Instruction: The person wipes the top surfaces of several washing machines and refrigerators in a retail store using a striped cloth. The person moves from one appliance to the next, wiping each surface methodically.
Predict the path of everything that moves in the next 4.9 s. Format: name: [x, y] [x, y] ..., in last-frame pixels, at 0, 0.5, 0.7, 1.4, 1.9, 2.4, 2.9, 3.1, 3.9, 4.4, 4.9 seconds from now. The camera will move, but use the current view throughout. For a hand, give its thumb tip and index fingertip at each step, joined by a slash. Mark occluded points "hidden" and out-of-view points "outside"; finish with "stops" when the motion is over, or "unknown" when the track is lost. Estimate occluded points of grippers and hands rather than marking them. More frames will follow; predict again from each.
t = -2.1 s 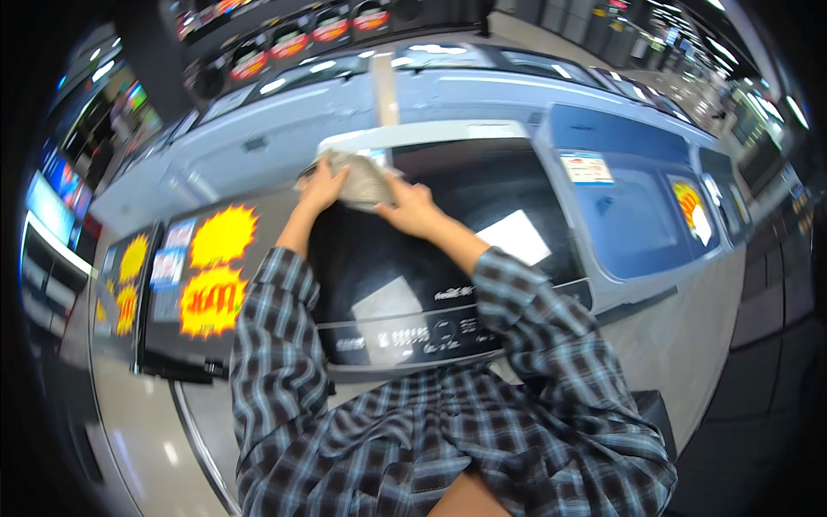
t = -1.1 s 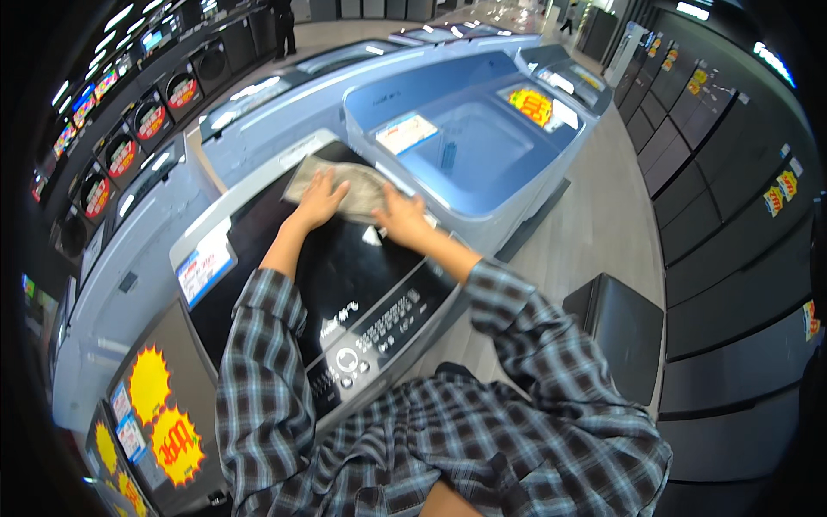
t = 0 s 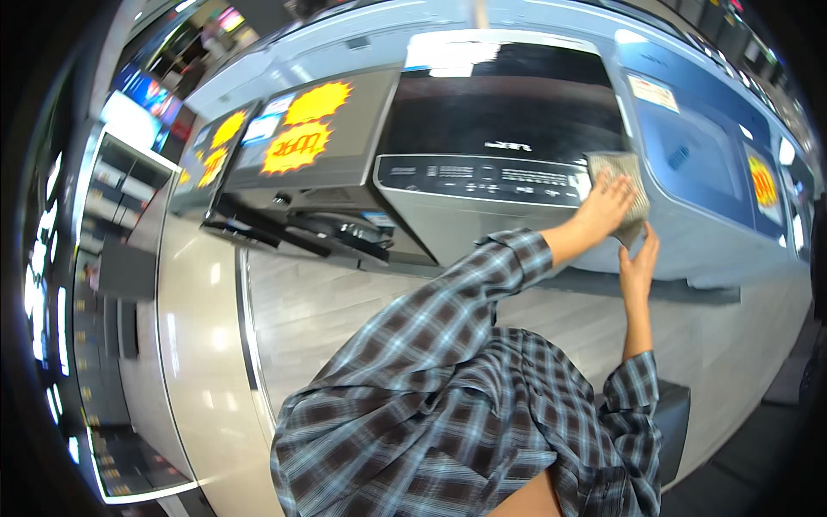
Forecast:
beige striped cloth: [618, 194] [566, 193] [547, 196] [467, 200] [395, 199] [370, 202] [334, 179] [322, 147] [346, 168] [356, 190] [358, 167]
left hand: [612, 215]/[630, 186] [558, 224]/[584, 198] [537, 228]/[565, 204] [461, 232]/[482, 210] [392, 227]/[403, 203] [372, 229]/[342, 199] [327, 196]/[331, 190] [305, 176]/[306, 167] [361, 188]/[354, 167] [358, 207]/[362, 191] [372, 178]/[366, 158]
right hand: [620, 247]/[641, 223] [582, 232]/[592, 186] [573, 230]/[580, 185] [490, 235]/[480, 185] [420, 230]/[408, 186] [395, 220]/[379, 180] [336, 182]/[342, 145] [332, 167]/[334, 125] [372, 222]/[378, 205] [398, 240]/[403, 224] [386, 233]/[390, 218]

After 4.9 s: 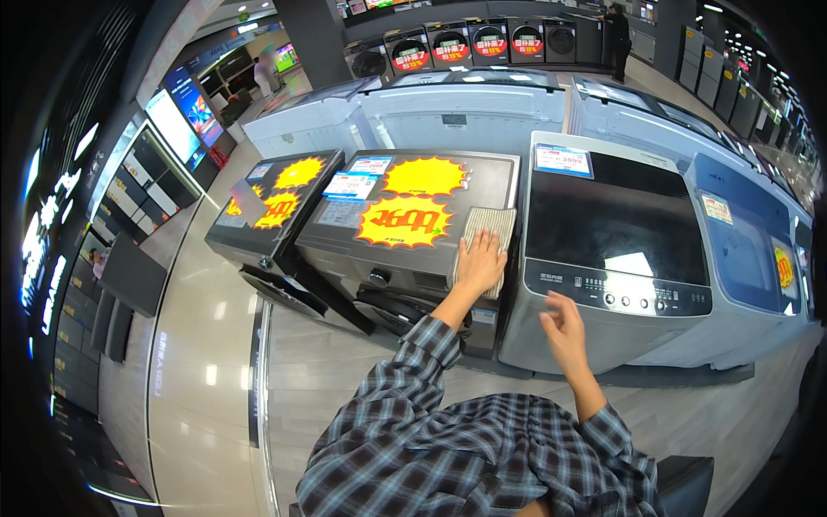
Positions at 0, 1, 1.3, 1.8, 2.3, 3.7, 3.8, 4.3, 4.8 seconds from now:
beige striped cloth: [487, 240] [504, 360] [609, 380] [704, 407] [733, 296] [801, 301] [802, 301] [808, 305] hidden
left hand: [503, 255]/[494, 232] [494, 336]/[508, 342] [569, 344]/[583, 353] [707, 358]/[705, 354] [735, 258]/[733, 249] [800, 271]/[797, 266] [801, 272]/[798, 267] [806, 272]/[807, 270] [815, 279]/[815, 277]
right hand: [544, 316]/[548, 301] [522, 363]/[530, 353] [640, 372]/[639, 363] [713, 438]/[713, 435] [743, 333]/[741, 341] [808, 323]/[807, 327] [808, 324]/[806, 329] unknown

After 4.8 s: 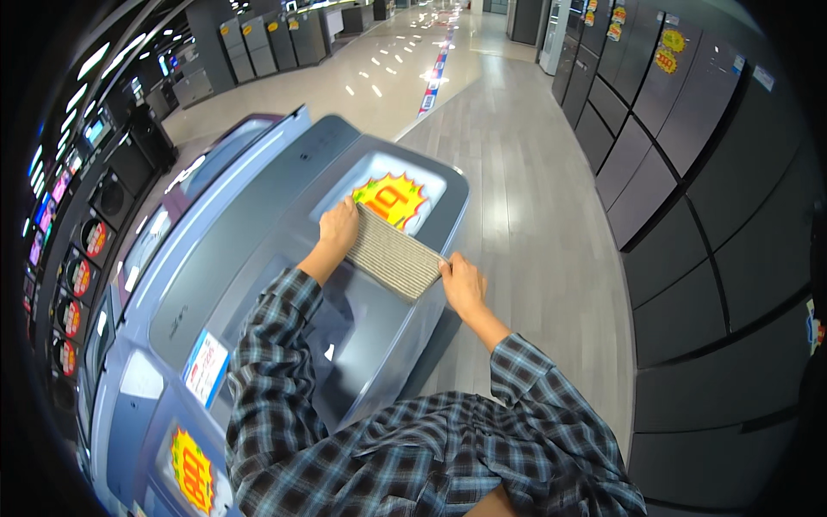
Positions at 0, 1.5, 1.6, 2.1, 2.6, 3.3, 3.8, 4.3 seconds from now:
beige striped cloth: [394, 253] [359, 177] [349, 172] [314, 154] [275, 150] [264, 158] [240, 141] [317, 113]
left hand: [348, 213]/[346, 208] [307, 191]/[304, 190] [298, 185]/[296, 184] [273, 173]/[274, 180] [240, 168]/[236, 170] [233, 181]/[230, 182] [216, 156]/[214, 159] [300, 120]/[297, 122]
right hand: [443, 262]/[453, 268] [384, 156]/[387, 154] [372, 152]/[375, 149] [322, 124]/[324, 122] [290, 128]/[289, 128] [271, 134]/[271, 134] [249, 123]/[249, 125] [327, 108]/[327, 110]

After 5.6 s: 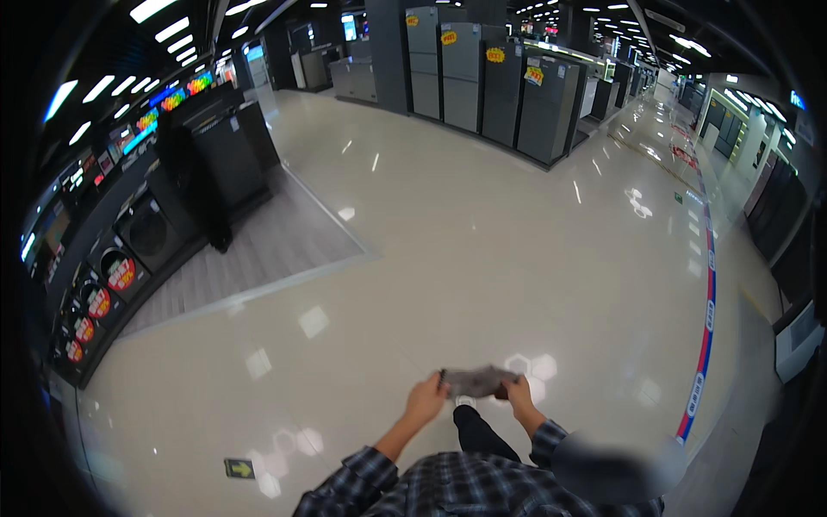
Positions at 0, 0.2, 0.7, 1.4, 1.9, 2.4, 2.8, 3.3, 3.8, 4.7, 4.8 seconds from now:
beige striped cloth: [477, 383] [475, 325] [402, 251] [406, 155] [349, 137] [331, 130] [329, 111] [312, 109] [293, 103] [269, 90] [266, 91]
left hand: [443, 388]/[436, 382] [452, 331]/[450, 331] [383, 249]/[384, 256] [388, 148]/[389, 151] [334, 141]/[332, 144] [319, 137]/[317, 140] [317, 109]/[315, 112] [300, 113]/[299, 116] [282, 106]/[281, 108] [261, 91]/[260, 92] [257, 92]/[257, 93]
right hand: [500, 379]/[502, 377] [497, 317]/[493, 316] [423, 241]/[424, 250] [421, 160]/[420, 161] [361, 131]/[363, 134] [338, 122]/[340, 124] [340, 108]/[340, 110] [318, 103]/[319, 105] [301, 98]/[302, 99] [276, 89]/[277, 90] [272, 89]/[273, 91]

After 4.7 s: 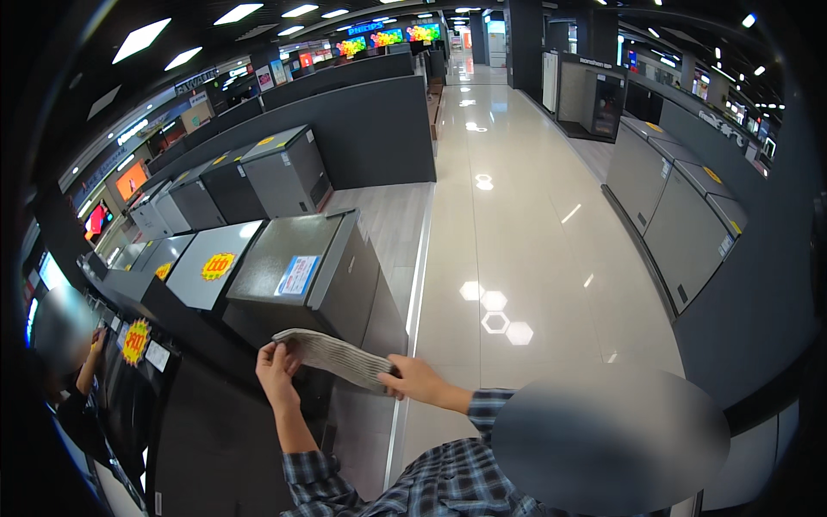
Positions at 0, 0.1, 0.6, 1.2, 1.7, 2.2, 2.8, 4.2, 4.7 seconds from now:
beige striped cloth: [336, 358] [322, 340] [312, 286] [338, 228] [363, 187] [424, 146] [509, 119] [546, 90] [565, 94]
left hand: [279, 346]/[279, 344] [269, 331]/[268, 329] [279, 284]/[278, 283] [330, 233]/[320, 223] [360, 194]/[344, 183] [411, 146]/[405, 144] [489, 115]/[489, 115] [532, 89]/[531, 89] [553, 91]/[552, 91]
right hand: [379, 376]/[388, 379] [364, 352]/[373, 354] [336, 280]/[343, 280] [359, 222]/[363, 224] [387, 190]/[386, 191] [444, 149]/[443, 149] [525, 127]/[525, 127] [558, 94]/[558, 93] [577, 97]/[577, 97]

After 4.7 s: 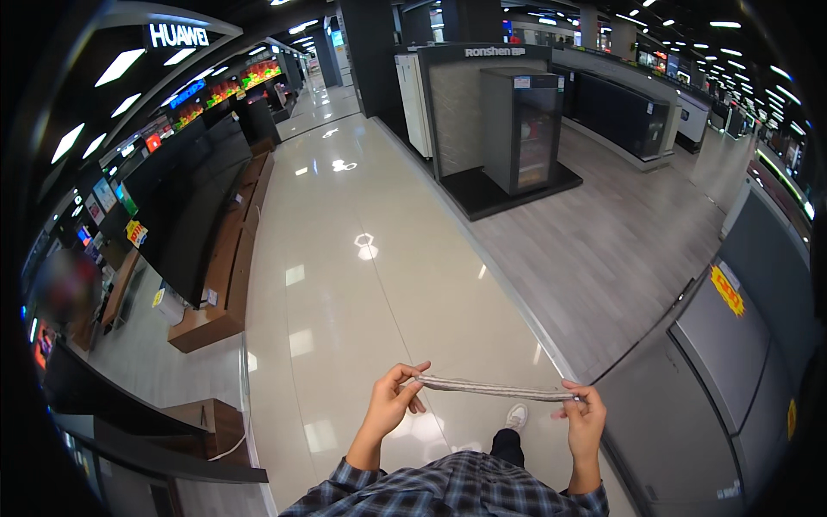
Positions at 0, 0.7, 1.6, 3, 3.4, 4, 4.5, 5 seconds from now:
beige striped cloth: [496, 389] [564, 240] [583, 154] [622, 109] [620, 109] [629, 105] [628, 95] [633, 94]
left hand: [420, 379]/[420, 377] [516, 227]/[515, 228] [557, 142]/[555, 146] [607, 103]/[606, 105] [607, 105]/[606, 107] [615, 100]/[615, 102] [617, 94]/[616, 93] [624, 90]/[624, 91]
right hand: [569, 396]/[571, 392] [606, 240]/[606, 239] [610, 157]/[611, 158] [640, 118]/[640, 118] [636, 114]/[636, 115] [640, 107]/[640, 107] [639, 97]/[639, 97] [643, 98]/[643, 98]

